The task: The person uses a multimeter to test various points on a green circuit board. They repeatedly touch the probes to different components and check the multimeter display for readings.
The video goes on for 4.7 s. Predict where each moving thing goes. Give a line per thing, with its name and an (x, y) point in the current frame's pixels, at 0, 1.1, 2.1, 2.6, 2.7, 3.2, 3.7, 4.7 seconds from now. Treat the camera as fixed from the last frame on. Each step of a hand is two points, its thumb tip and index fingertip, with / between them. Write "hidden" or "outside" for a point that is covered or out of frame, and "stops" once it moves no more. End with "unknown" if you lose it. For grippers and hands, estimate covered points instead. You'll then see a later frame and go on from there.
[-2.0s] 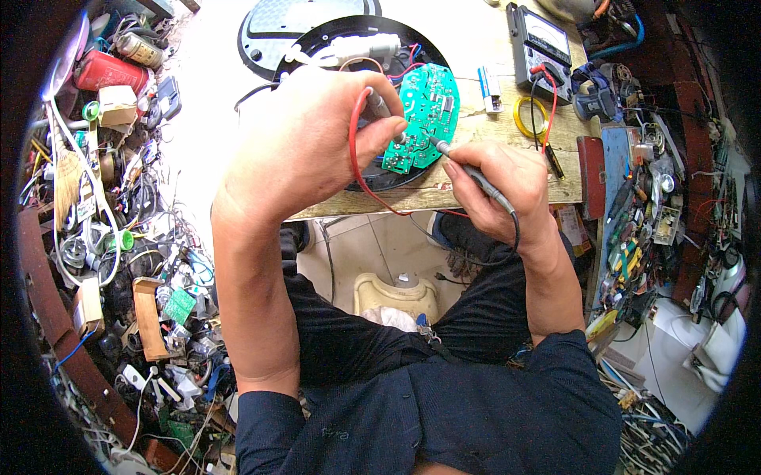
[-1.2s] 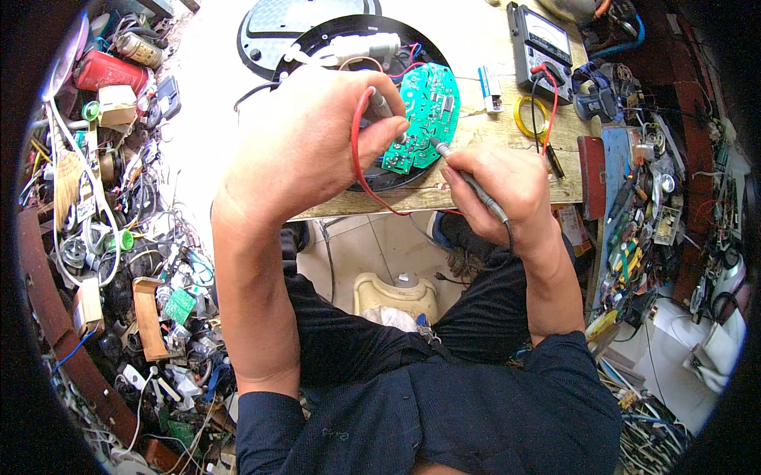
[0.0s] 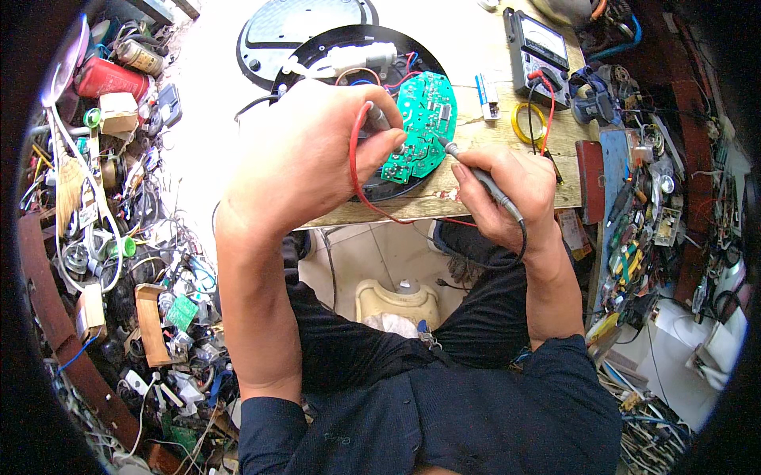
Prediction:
gray test probe with black lead: (483, 178) (473, 180) (468, 180) (471, 179) (471, 180) (470, 181) stops

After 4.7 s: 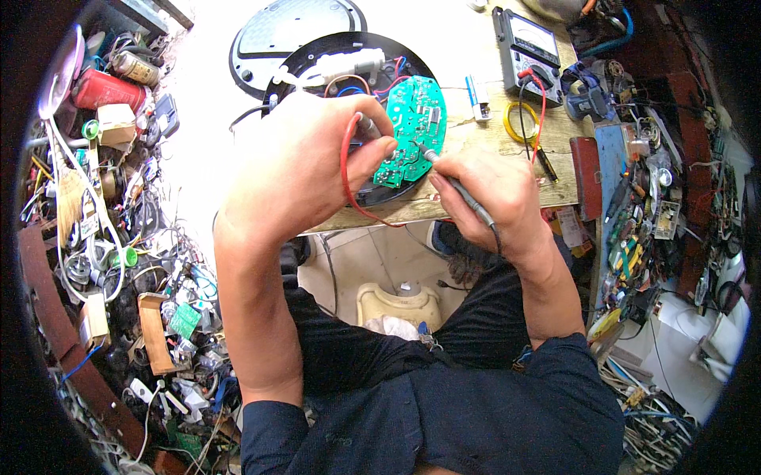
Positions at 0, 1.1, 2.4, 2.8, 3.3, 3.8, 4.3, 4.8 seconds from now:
gray test probe with black lead: (458, 186) (482, 176) (464, 178) (463, 175) (461, 174) stops
right hand: (440, 180)/(444, 170) (457, 167)/(463, 156) (444, 173)/(449, 164) (442, 169)/(447, 159) stops

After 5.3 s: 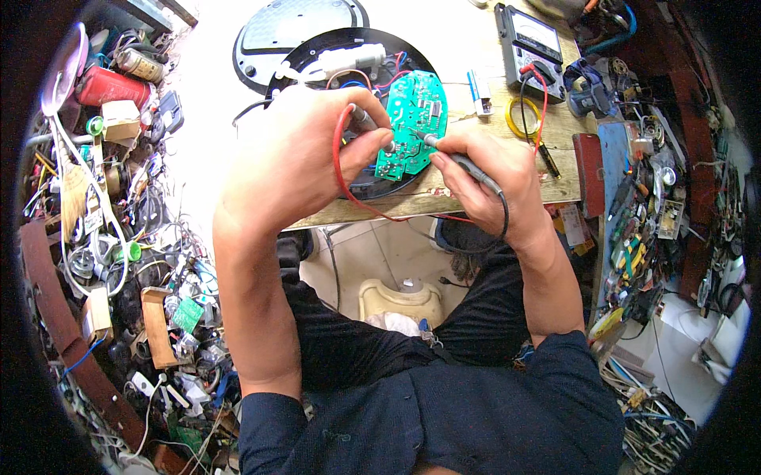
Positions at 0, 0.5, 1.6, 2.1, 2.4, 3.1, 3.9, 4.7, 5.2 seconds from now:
gray test probe with red lead: (367, 125) (370, 122) (373, 111) (372, 110) (376, 110) (375, 114) stops
gray test probe with black lead: (463, 163) (464, 164) (486, 239) (462, 233) (456, 230) (447, 227) (436, 232) (432, 234) (426, 239)
left hand: (383, 138)/(374, 129) (385, 137)/(374, 126) (387, 120)/(373, 110) (387, 122)/(373, 112) (391, 120)/(377, 110) (391, 122)/(377, 110) (383, 129)/(372, 119) (383, 128)/(371, 116) (389, 127)/(372, 119)
right hand: (439, 161)/(444, 150) (440, 162)/(446, 151) (480, 241)/(484, 231) (446, 229)/(451, 223) (439, 225)/(445, 222) (430, 219)/(436, 217) (424, 226)/(430, 225) (419, 227)/(429, 231) (417, 230)/(419, 229)

